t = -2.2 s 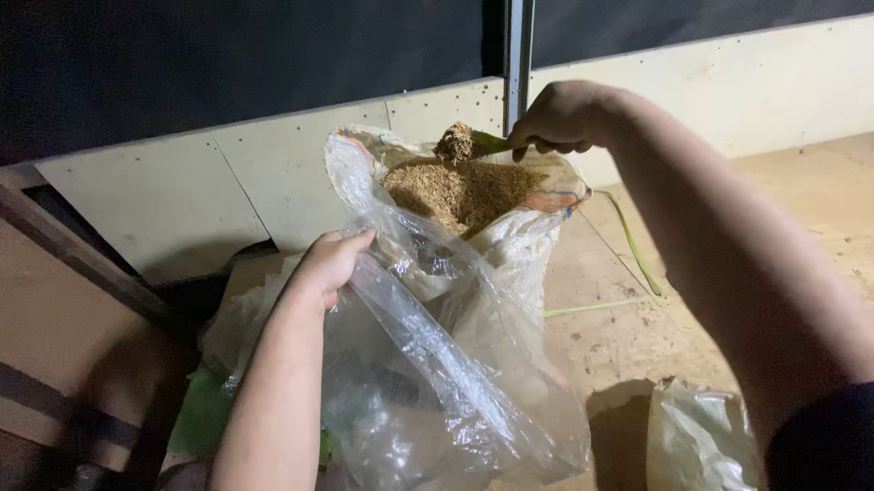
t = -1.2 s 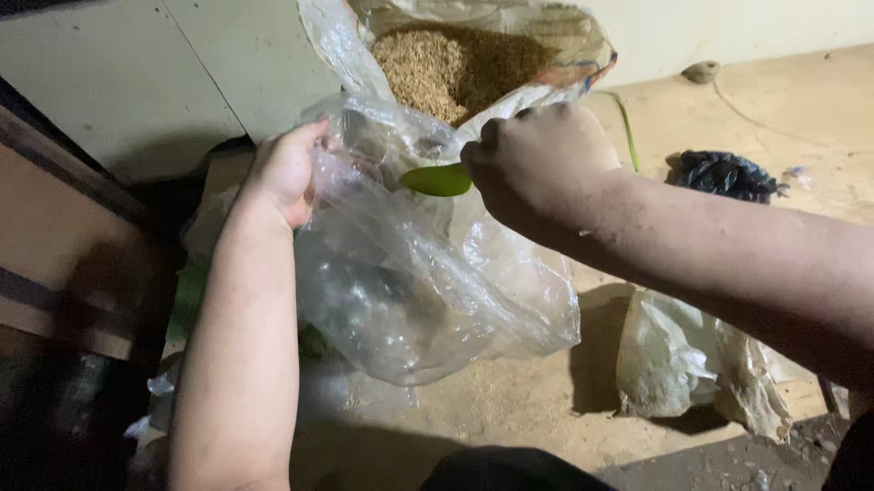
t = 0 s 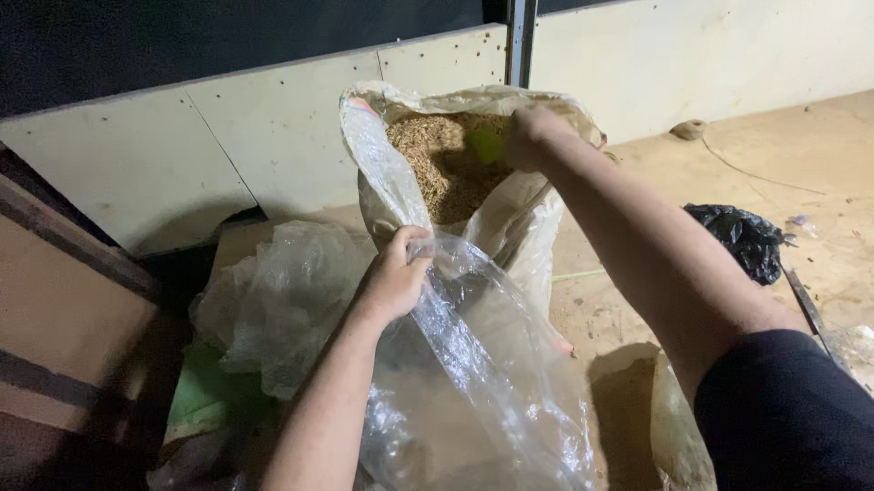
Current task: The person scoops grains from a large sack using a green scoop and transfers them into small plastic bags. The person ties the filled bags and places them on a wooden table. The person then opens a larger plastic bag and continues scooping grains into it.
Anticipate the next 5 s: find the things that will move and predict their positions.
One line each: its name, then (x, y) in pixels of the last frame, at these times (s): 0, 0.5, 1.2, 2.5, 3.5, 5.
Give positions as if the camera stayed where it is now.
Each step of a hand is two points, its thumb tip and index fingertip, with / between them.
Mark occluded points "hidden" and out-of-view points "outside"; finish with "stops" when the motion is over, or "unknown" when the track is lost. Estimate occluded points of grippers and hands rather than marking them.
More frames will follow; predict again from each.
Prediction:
green plastic scoop: (489, 143) (463, 180) (464, 136) (510, 231) (534, 224) (557, 245)
large clear plastic bag: (471, 375) (475, 370) (472, 361) (470, 316) (468, 341) (488, 396)
left hand: (428, 259)/(427, 242) (422, 250)/(425, 239) (400, 237)/(409, 229) (360, 208)/(384, 210) (336, 259)/(373, 239) (453, 316)/(456, 321)
right hand: (515, 141)/(521, 143) (487, 184)/(493, 183) (494, 140)/(510, 146) (558, 216)/(562, 221) (589, 260)/(604, 231) (557, 323)/(585, 274)

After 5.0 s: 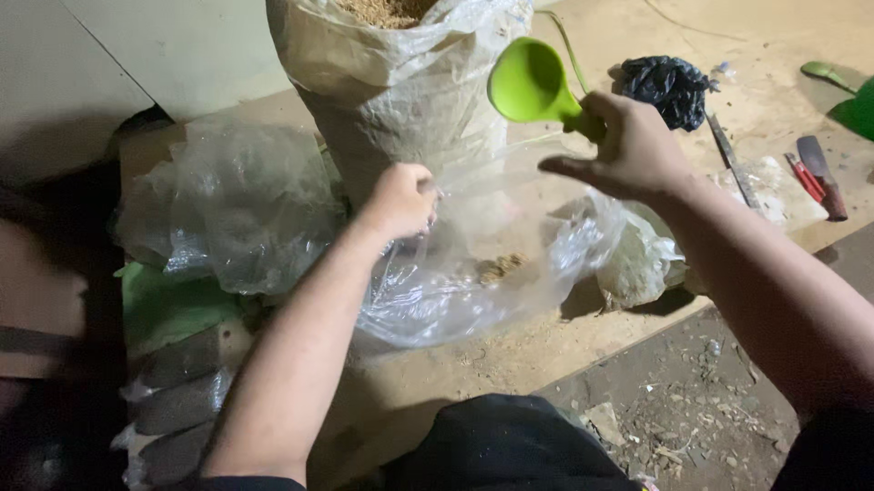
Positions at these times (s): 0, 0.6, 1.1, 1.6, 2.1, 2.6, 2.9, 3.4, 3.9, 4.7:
green plastic scoop: (541, 87) (535, 257) outside (551, 58) (558, 147) (558, 98) (542, 113) (530, 97) (548, 96) (540, 72)
large clear plastic bag: (481, 256) (466, 240) (505, 270) (486, 265) (464, 239) (462, 236) (468, 242) (455, 225) (459, 223) (461, 210)
left hand: (436, 190)/(439, 195) (380, 175)/(383, 180) (441, 179)/(433, 179) (423, 145)/(428, 147) (393, 167)/(382, 170) (411, 178)/(370, 147) (473, 304)/(437, 237) (418, 277)/(425, 269) (443, 260)/(440, 227) (334, 284)/(258, 250)
right hand: (546, 168)/(569, 119) (586, 272)/(563, 251) outside (593, 120)/(633, 106) (585, 177)/(589, 179) (573, 136)/(590, 115) (558, 162)/(572, 110) (574, 135)/(585, 131) (558, 145)/(590, 122) (589, 113)/(597, 107)

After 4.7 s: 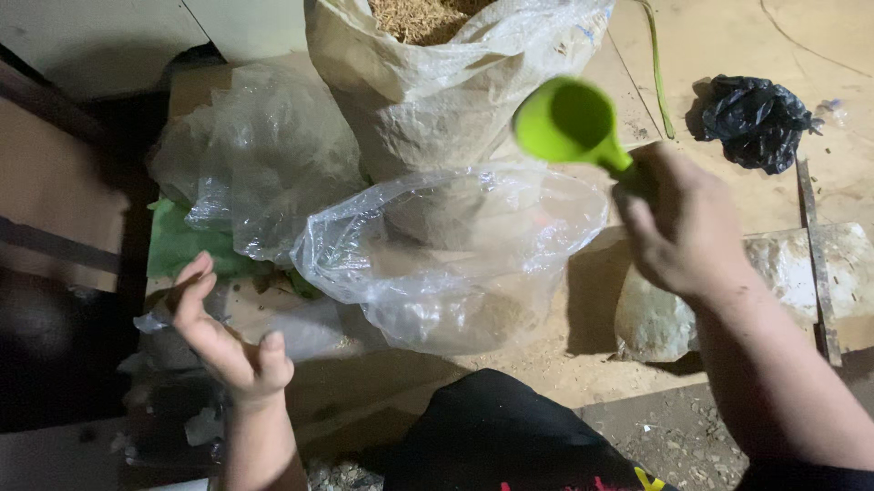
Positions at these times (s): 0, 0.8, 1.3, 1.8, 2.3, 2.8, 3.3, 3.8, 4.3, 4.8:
green plastic scoop: (576, 127) hidden hidden outside (473, 58) (466, 63) outside outside outside (506, 190)
large clear plastic bag: (451, 259) (463, 264) (467, 276) (458, 290) stops
left hand: (280, 323)/(208, 269) (431, 291)/(447, 293) (469, 303)/(463, 249) (335, 47)/(322, 38) (366, 68)/(371, 62) (347, 49)/(363, 61) (303, 31)/(302, 18) outside outside (411, 118)/(419, 116)

